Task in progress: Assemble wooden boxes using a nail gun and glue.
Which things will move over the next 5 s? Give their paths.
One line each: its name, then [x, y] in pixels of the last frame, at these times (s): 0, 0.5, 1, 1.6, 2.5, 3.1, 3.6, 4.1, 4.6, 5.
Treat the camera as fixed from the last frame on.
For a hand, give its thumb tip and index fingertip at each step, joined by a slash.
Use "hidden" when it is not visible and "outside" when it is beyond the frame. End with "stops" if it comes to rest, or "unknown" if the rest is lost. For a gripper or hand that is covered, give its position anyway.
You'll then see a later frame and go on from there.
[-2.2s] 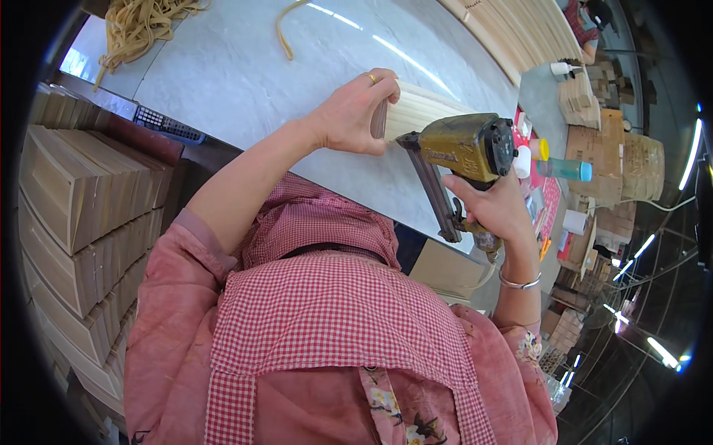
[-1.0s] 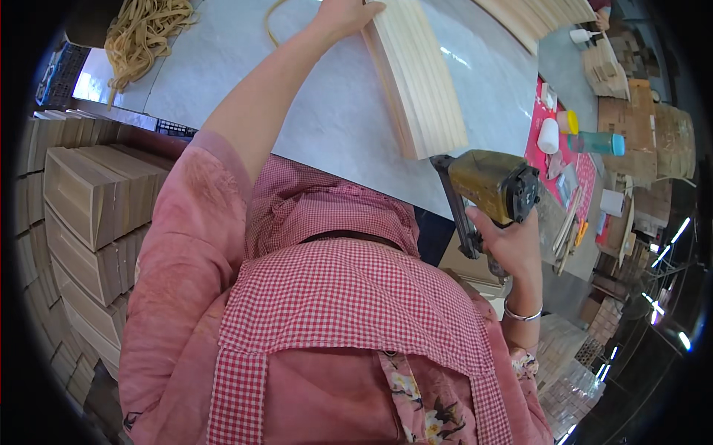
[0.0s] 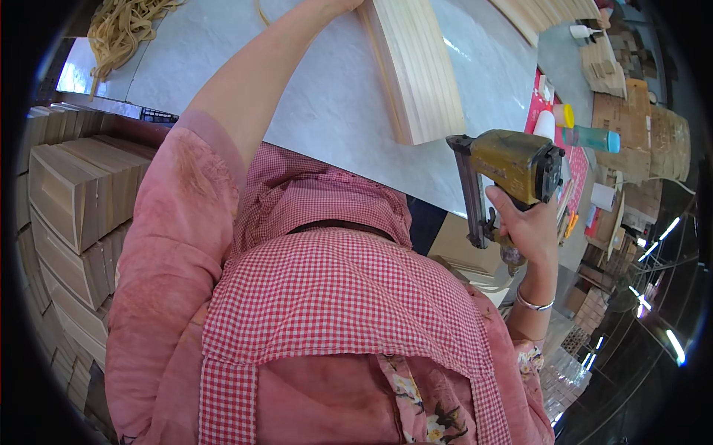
wooden box: [412, 61] [411, 67] [412, 71] [389, 78] [404, 84] [417, 84] [419, 82] [410, 77] [411, 76] [392, 62]
pneumatic nail gun: [507, 178] [504, 173] [518, 197] [544, 177] [538, 166] [510, 151] [522, 151] [419, 143] [415, 148] [389, 93]
left hand: outside outside [387, 53]/[426, 21] [436, 109]/[438, 66] [373, 100]/[392, 33] [369, 102]/[384, 45] [360, 118]/[371, 36] [353, 119]/[349, 35] [358, 119]/[349, 36] [360, 121]/[347, 38]
right hand: [490, 191]/[502, 174] [489, 186]/[499, 175] [497, 204]/[505, 196] [520, 182]/[526, 181] [515, 172]/[522, 170] [493, 161]/[503, 156] [496, 162]/[506, 158] [426, 165]/[441, 144] [416, 173]/[431, 159] [413, 128]/[430, 111]

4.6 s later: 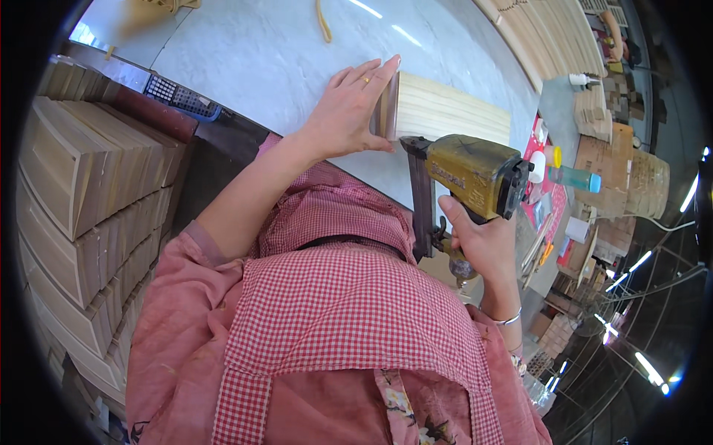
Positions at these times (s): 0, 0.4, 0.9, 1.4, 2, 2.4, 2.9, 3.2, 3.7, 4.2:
wooden box: [446, 113] [432, 98] [421, 96] [442, 114] [410, 77] [409, 75] [405, 79] [409, 77] [413, 78] [417, 78]
pneumatic nail gun: [466, 187] [473, 146] [471, 132] [543, 219] [522, 218] [525, 230] stops
left hand: [386, 142]/[400, 64] [388, 144]/[397, 66] [384, 143]/[395, 68] [384, 110]/[359, 65] [344, 23]/[324, 48] [343, 24]/[332, 38] [338, 25]/[335, 40] [342, 29]/[339, 44] [349, 59]/[342, 76] [349, 64]/[344, 83]
right hand: [446, 203]/[456, 191] [453, 165]/[465, 151] [457, 155]/[467, 138] [528, 220]/[535, 216] [518, 217]/[523, 217] [486, 66]/[469, 83] [475, 60]/[462, 80] [478, 61]/[465, 81] stops

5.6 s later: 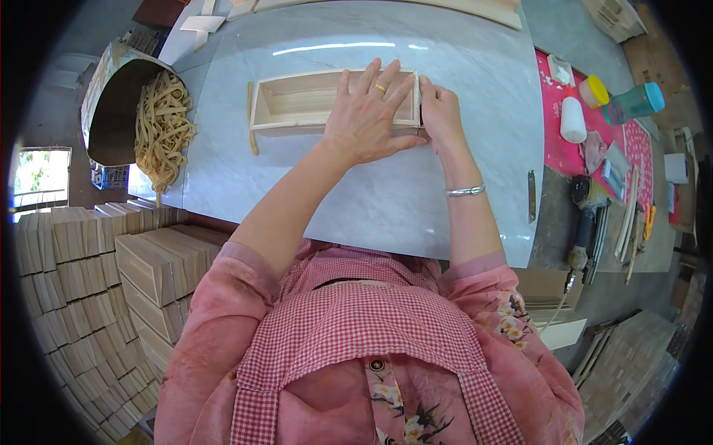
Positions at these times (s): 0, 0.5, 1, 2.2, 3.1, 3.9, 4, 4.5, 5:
wooden box: [332, 102] [334, 99] [344, 104] [191, 198] [181, 403] hidden hidden hidden hidden
tan rubber band strip: [250, 119] [250, 119] [250, 119] [250, 119] [250, 119] [250, 119] [250, 119] [253, 115] [202, 214]
pink cloth rag: [593, 150] [593, 150] [593, 150] [593, 150] [593, 150] [593, 150] [593, 150] [596, 150] [609, 140]
left hand: [419, 136]/[410, 76] [424, 124]/[404, 123] [410, 156]/[403, 144] [246, 236]/[243, 232] [212, 404]/[201, 404] [183, 355]/[177, 348] [206, 278]/[207, 273] [240, 141]/[241, 139] [206, 219]/[206, 215]
right hand: [424, 79]/[414, 99] [446, 119]/[443, 138] [414, 89]/[422, 80] [346, 192]/[343, 187] [346, 182]/[348, 178] [345, 209]/[341, 203] [338, 217]/[334, 210] [574, 152]/[582, 142] [576, 126]/[580, 124]

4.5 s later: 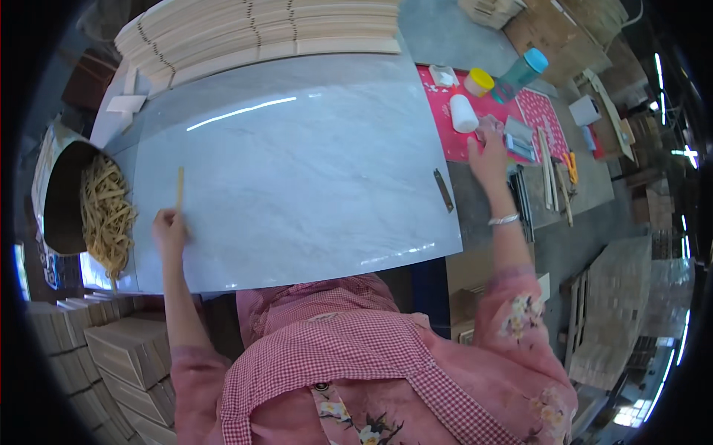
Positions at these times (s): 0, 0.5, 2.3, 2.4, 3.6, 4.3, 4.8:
tan rubber band strip: [180, 194] [158, 296] [127, 272] [127, 271] hidden hidden hidden
pink cloth rag: [488, 128] [500, 115] [151, 267] [152, 270] [364, 234] [379, 235] [440, 180]
left hand: [174, 221]/[174, 220] [163, 302]/[162, 298] [146, 271]/[139, 269] [145, 271]/[139, 270] [242, 222]/[232, 203] [367, 238]/[366, 209] [431, 182]/[433, 164]
right hand: [467, 138]/[473, 126] [465, 116]/[470, 113] [169, 264]/[156, 257] [179, 289]/[163, 279] [359, 257]/[355, 231] [411, 228]/[416, 205] [430, 207]/[436, 193]

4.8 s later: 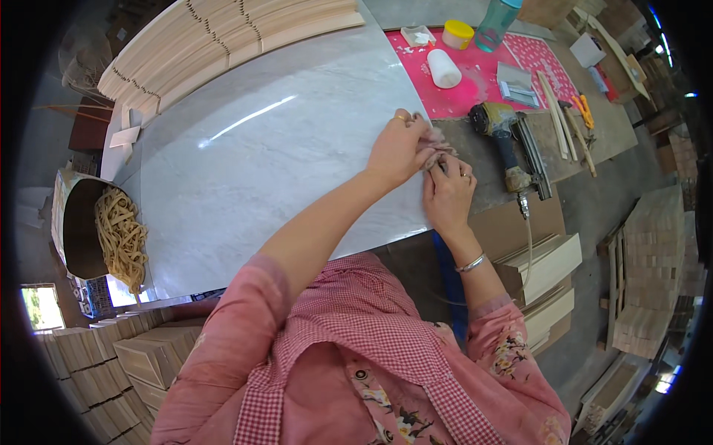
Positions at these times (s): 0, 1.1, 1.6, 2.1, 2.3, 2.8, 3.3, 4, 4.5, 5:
pink cloth rag: [432, 145] [423, 119] [441, 145] [439, 145] [394, 93] [357, 105] [357, 105] [344, 100] [321, 144] [326, 130]
flat metal blade: [441, 164] [433, 158] [442, 169] [432, 156] [428, 151] [428, 152] [419, 151] [327, 174] [333, 177] [332, 170]
left hand: [424, 148]/[423, 128] [423, 127]/[418, 119] [433, 146]/[429, 139] [435, 142]/[430, 136] [391, 95]/[385, 94] [353, 160]/[344, 127] [377, 188]/[379, 180] [330, 194]/[335, 196] stops

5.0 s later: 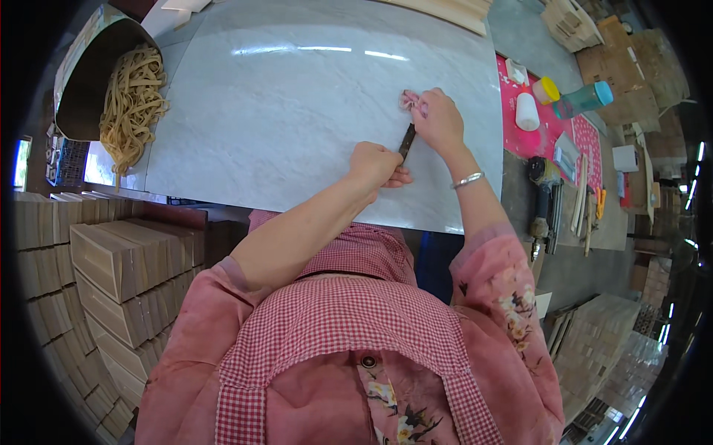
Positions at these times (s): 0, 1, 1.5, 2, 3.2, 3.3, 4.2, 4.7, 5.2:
pink cloth rag: [416, 103] [415, 108] [416, 128] [419, 116] [392, 142] [351, 156] [340, 212] [446, 206] [515, 147]
flat metal blade: [407, 142] [408, 139] [405, 146] hidden [350, 153] [342, 166] [331, 156] [454, 163] [542, 118]
right hand: [416, 113]/[418, 115] [419, 111]/[423, 117] [419, 113]/[429, 120] [412, 122]/[420, 129] [389, 143]/[388, 142] [360, 146]/[359, 148] [336, 201]/[337, 200] [433, 187]/[433, 190] [528, 140]/[526, 144]

